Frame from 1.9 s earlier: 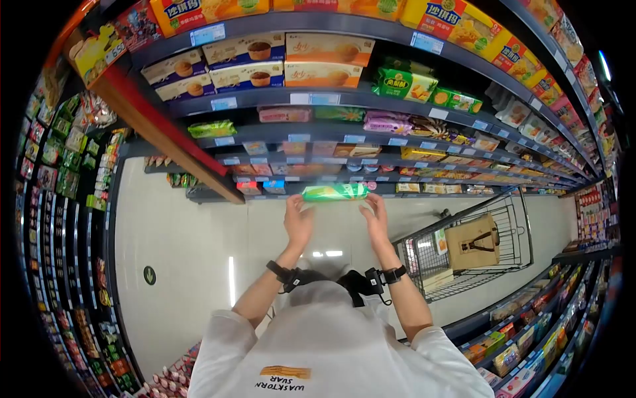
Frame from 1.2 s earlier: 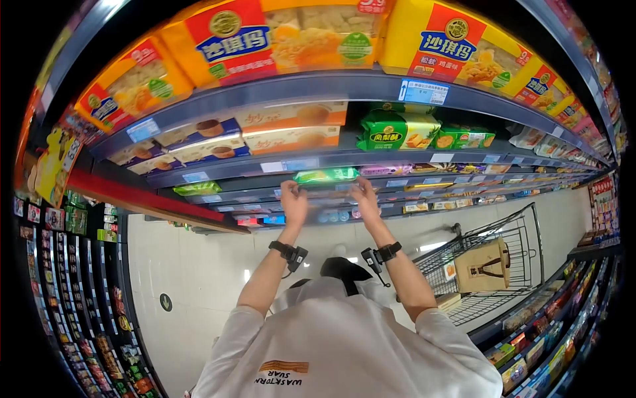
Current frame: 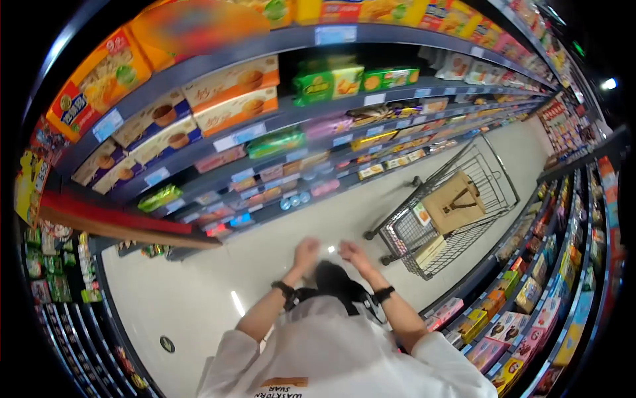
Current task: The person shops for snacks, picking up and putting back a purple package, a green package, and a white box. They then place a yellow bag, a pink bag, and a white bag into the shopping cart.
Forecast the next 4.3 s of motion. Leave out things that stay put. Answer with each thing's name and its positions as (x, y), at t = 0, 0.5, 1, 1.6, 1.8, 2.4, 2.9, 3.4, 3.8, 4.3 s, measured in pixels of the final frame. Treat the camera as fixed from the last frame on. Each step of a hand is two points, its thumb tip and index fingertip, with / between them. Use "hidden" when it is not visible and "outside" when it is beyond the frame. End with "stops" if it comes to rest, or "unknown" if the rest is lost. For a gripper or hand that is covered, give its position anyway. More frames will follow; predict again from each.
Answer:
pink snack pack: hidden (399, 239) (399, 239) (399, 239) (399, 238) (399, 239) (439, 229) (458, 238) (394, 246) (245, 257)
left hand: (318, 244)/(316, 242) (375, 283)/(375, 280) (410, 278)/(410, 276) (418, 227)/(415, 228) (415, 226)/(411, 228) (400, 228)/(392, 224) (439, 219)/(434, 213) (452, 237)/(453, 225) (373, 270)/(371, 257) (227, 291)/(214, 278)
right hand: (342, 252)/(341, 243) (405, 291)/(403, 285) (431, 291)/(429, 287) (428, 249)/(423, 248) (408, 251)/(405, 251) (421, 238)/(414, 240) (457, 236)/(453, 237) (472, 262)/(475, 251) (426, 265)/(426, 245) (285, 267)/(281, 247)

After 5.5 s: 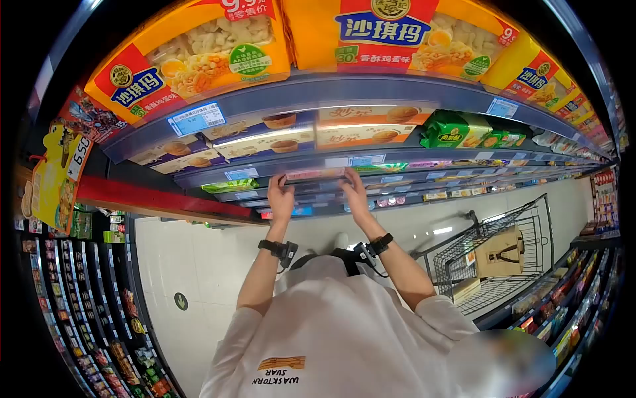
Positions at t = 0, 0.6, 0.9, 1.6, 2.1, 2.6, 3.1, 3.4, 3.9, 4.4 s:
left hand: (290, 187)/(284, 175) (293, 190)/(286, 177) (290, 192)/(283, 177) (376, 274)/(379, 266) (421, 319)/(424, 315) (465, 302)/(465, 300) (485, 262)/(481, 260) (480, 254)/(478, 248) (474, 255)/(472, 241) (477, 259)/(473, 249)
right hand: (341, 182)/(345, 167) (340, 186)/(346, 168) (337, 190)/(346, 171) (403, 293)/(404, 288) (434, 342)/(431, 338) (478, 323)/(475, 320) (494, 282)/(490, 281) (477, 269)/(475, 268) (475, 260)/(472, 262) (482, 270)/(477, 270)

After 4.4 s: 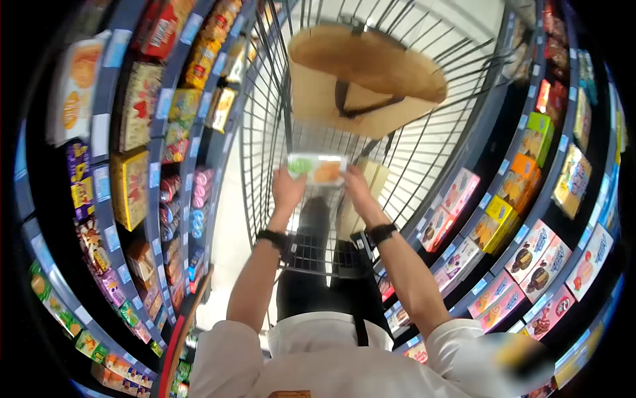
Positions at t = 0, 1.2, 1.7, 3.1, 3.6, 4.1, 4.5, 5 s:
white pastry pack with green label: (317, 170) (311, 327) (299, 326) (324, 266) (340, 249) (358, 225) (373, 202) (390, 161)
left hand: (306, 174)/(288, 162) (297, 341)/(291, 329) (276, 335)/(271, 321) (298, 260)/(295, 253) (315, 245)/(313, 238) (332, 216)/(332, 209) (350, 189)/(346, 180) (367, 148)/(359, 141)
right hand: (340, 173)/(342, 165) (336, 320)/(335, 305) (327, 323)/(327, 309) (353, 275)/(353, 265) (367, 258)/(368, 245) (387, 237)/(387, 226) (403, 214)/(402, 204) (422, 182)/(416, 167)

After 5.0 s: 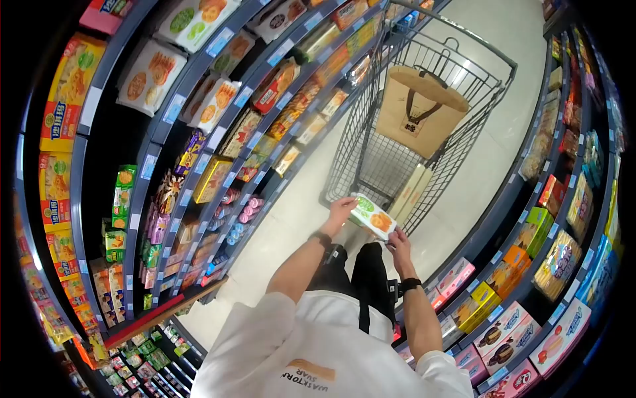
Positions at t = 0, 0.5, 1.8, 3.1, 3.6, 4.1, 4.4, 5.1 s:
white pastry pack with green label: (373, 216) (385, 198) (381, 148) hidden hidden (247, 55) stops
left hand: (358, 203)/(357, 199) (366, 182)/(366, 178) (362, 154)/(353, 145) (243, 68)/(232, 66) (241, 62)/(235, 66) (265, 74)/(256, 75) (360, 103)/(363, 103) (409, 172)/(406, 168)
right hand: (390, 234)/(393, 226) (406, 217)/(402, 208) (411, 155)/(407, 146) (259, 41)/(264, 32) (256, 49)/(259, 43) (308, 65)/(312, 57) (393, 124)/(396, 123) (416, 160)/(414, 158)

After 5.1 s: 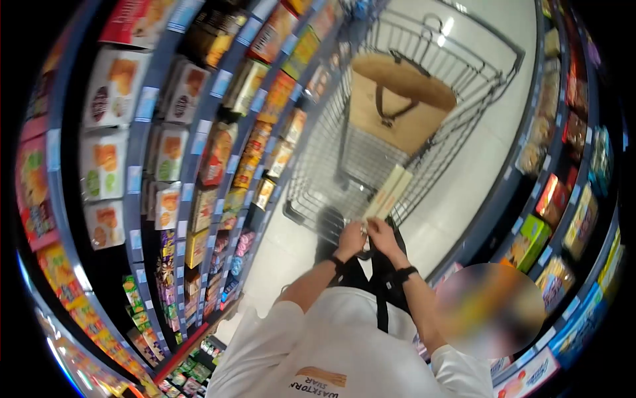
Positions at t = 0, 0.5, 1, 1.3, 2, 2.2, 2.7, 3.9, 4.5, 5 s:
long cream biscuit box: (385, 192) (385, 192) (385, 192) (385, 192) (385, 192) (385, 192) (385, 192) (385, 192) (459, 91) (461, 94)
wire shopping cart: (388, 129) (388, 129) (388, 129) (388, 129) (388, 129) (436, 55) (446, 23) outside stops
left hand: (365, 233)/(362, 227) (307, 232)/(296, 211) (318, 228)/(308, 207) (337, 213)/(323, 192) (364, 160)/(351, 134) (371, 134)/(358, 111) (401, 85)/(385, 65) (420, 17)/(405, 3) (465, 52)/(451, 56) (460, 44)/(451, 52)
right hand: (367, 226)/(369, 219) (378, 229)/(378, 222) (399, 221)/(397, 214) (424, 222)/(425, 226) (445, 177)/(448, 174) (450, 154)/(453, 152) (471, 107)/(473, 105) (487, 57)/(489, 64) (474, 18)/(474, 18) (466, 23)/(466, 25)

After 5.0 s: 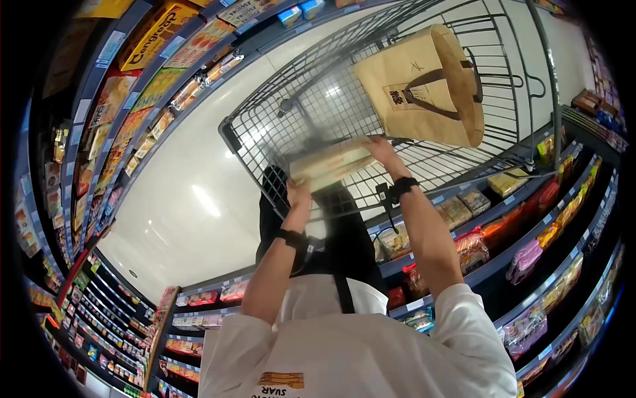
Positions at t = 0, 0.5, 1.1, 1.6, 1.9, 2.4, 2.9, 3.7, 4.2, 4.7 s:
long cream biscuit box: (333, 164) (353, 122) (341, 128) (310, 142) (268, 142) (226, 132) (160, 84) (145, 35) (153, 33) hidden
left hand: (309, 177)/(294, 174) (257, 197)/(254, 181) (111, 300)/(87, 274) (122, 316)/(101, 278) (131, 310)/(117, 281) (91, 276)/(91, 253) (53, 224)/(48, 211) (40, 146)/(42, 141) (47, 128)/(49, 121) (47, 114)/(59, 99)
right hand: (362, 144)/(371, 137) (412, 199)/(442, 174) (343, 367)/(385, 365) (356, 344)/(357, 302) (300, 315)/(301, 272) (180, 275)/(180, 238) (63, 184)/(61, 157) unknown

